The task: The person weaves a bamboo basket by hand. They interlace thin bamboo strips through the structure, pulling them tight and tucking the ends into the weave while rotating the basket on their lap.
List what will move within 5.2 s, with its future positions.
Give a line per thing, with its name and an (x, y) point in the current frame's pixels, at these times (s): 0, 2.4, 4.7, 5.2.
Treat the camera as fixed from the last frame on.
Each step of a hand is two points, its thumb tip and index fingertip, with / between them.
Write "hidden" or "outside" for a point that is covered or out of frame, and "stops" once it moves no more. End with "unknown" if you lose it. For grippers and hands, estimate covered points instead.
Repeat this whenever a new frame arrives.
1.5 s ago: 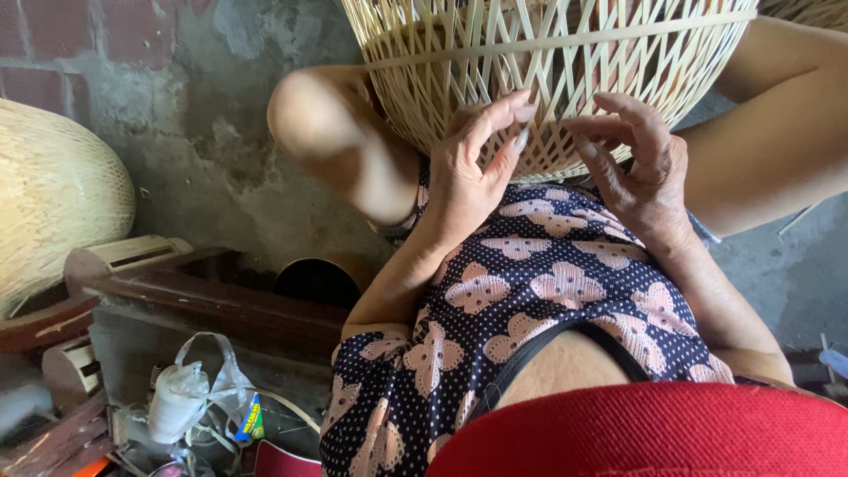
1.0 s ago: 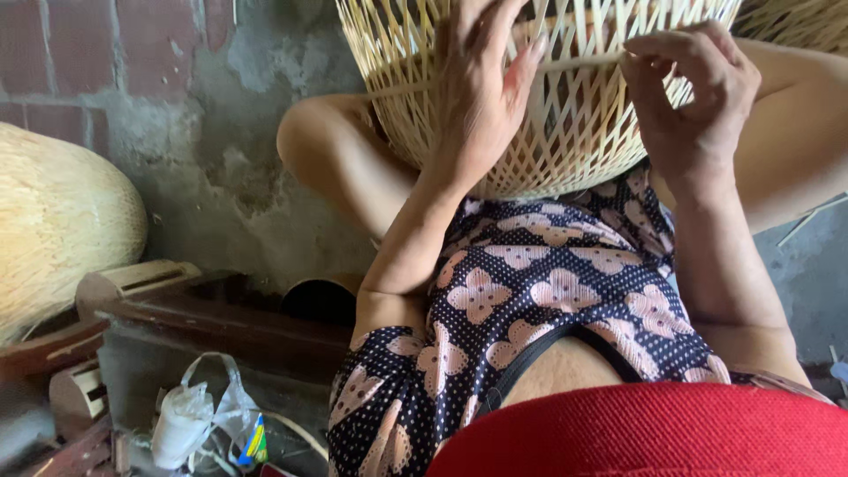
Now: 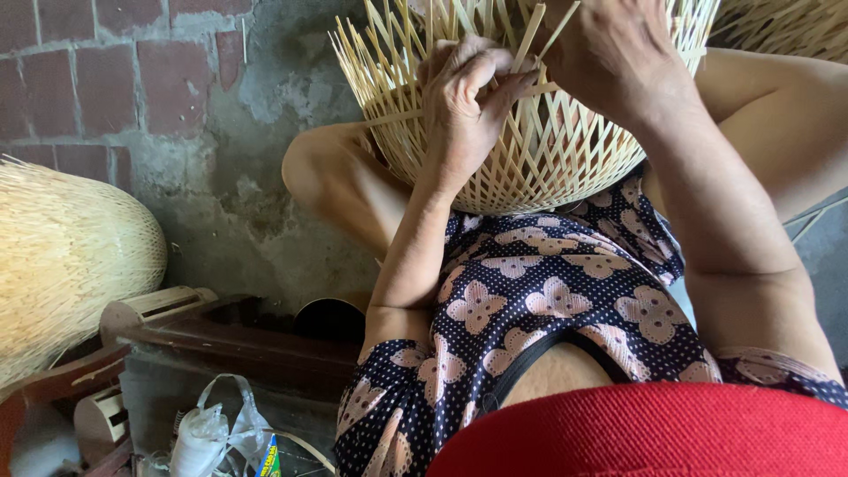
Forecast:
unfinished open-weave bamboo basket: (527, 99) (509, 115) (507, 110) (512, 108)
left hand: (531, 75)/(518, 69) (487, 71)/(460, 41) (479, 66)/(459, 46) (470, 72)/(460, 59)
right hand: (550, 29)/(550, 10) (515, 57)/(516, 46) (520, 51)/(511, 21) unknown

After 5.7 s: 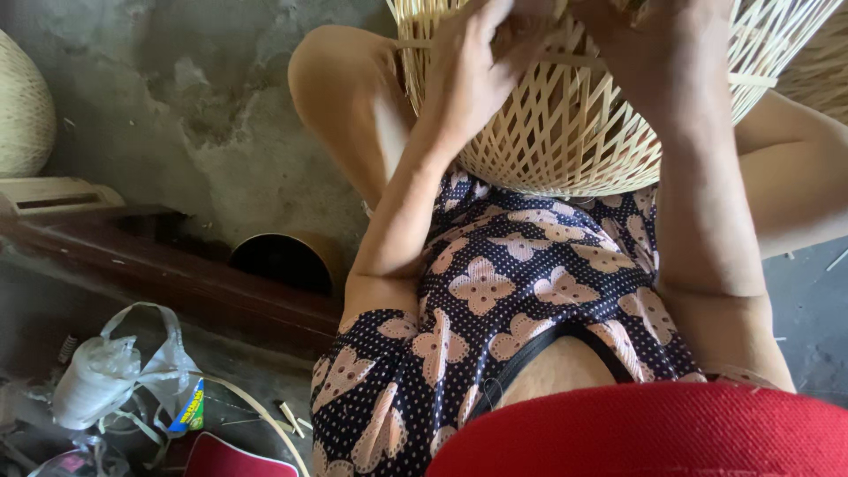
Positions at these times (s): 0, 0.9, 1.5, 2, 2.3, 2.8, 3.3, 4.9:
unfinished open-weave bamboo basket: (576, 80) (580, 78) (572, 80) (565, 72) (569, 73) (577, 79) (551, 78) (606, 68)
left hand: (536, 35)/outside (544, 130)/(542, 81) (538, 125)/(533, 78) (532, 124)/(521, 73) (538, 121)/(527, 66) (404, 4)/outside outside (646, 8)/outside

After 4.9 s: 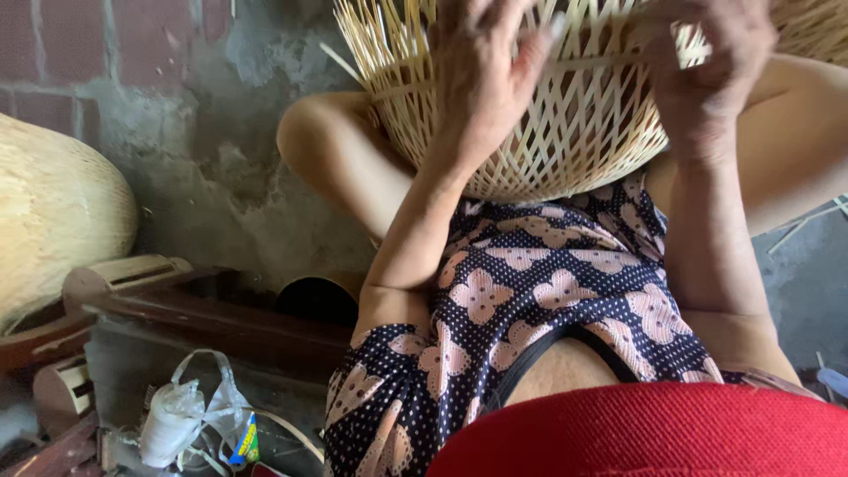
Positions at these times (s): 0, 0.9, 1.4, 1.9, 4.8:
left hand: (553, 26)/outside (567, 51)/(555, 29) (558, 58)/(553, 43) (540, 37)/outside (491, 42)/(483, 28)
right hand: (667, 20)/(661, 21) (605, 45)/(607, 38) unknown

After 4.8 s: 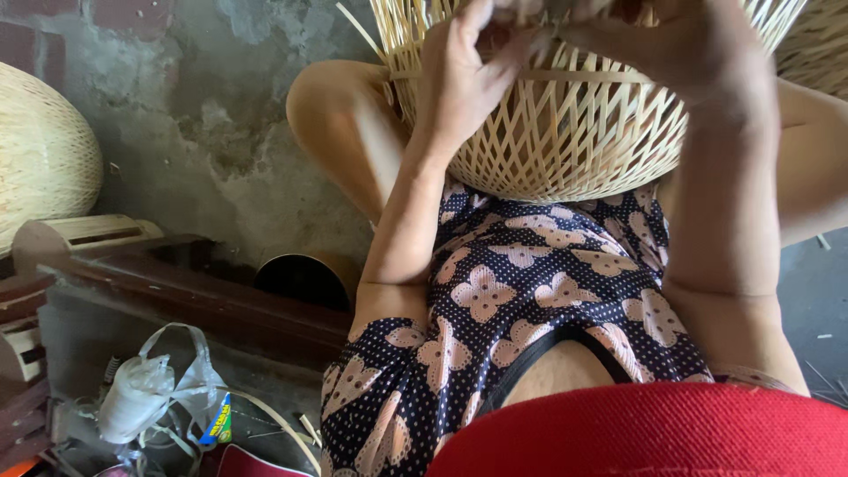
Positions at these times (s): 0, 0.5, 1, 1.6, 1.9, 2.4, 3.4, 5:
unfinished open-weave bamboo basket: (563, 86) (559, 86) (558, 86) (562, 82) (560, 86) (563, 89) (557, 76) (559, 70)
left hand: (535, 28)/(530, 11) (549, 26)/outside (568, 24)/outside (513, 146)/(491, 90) (521, 173)/(493, 103) (521, 164)/(501, 106) (548, 36)/(536, 16) (523, 31)/(515, 24)

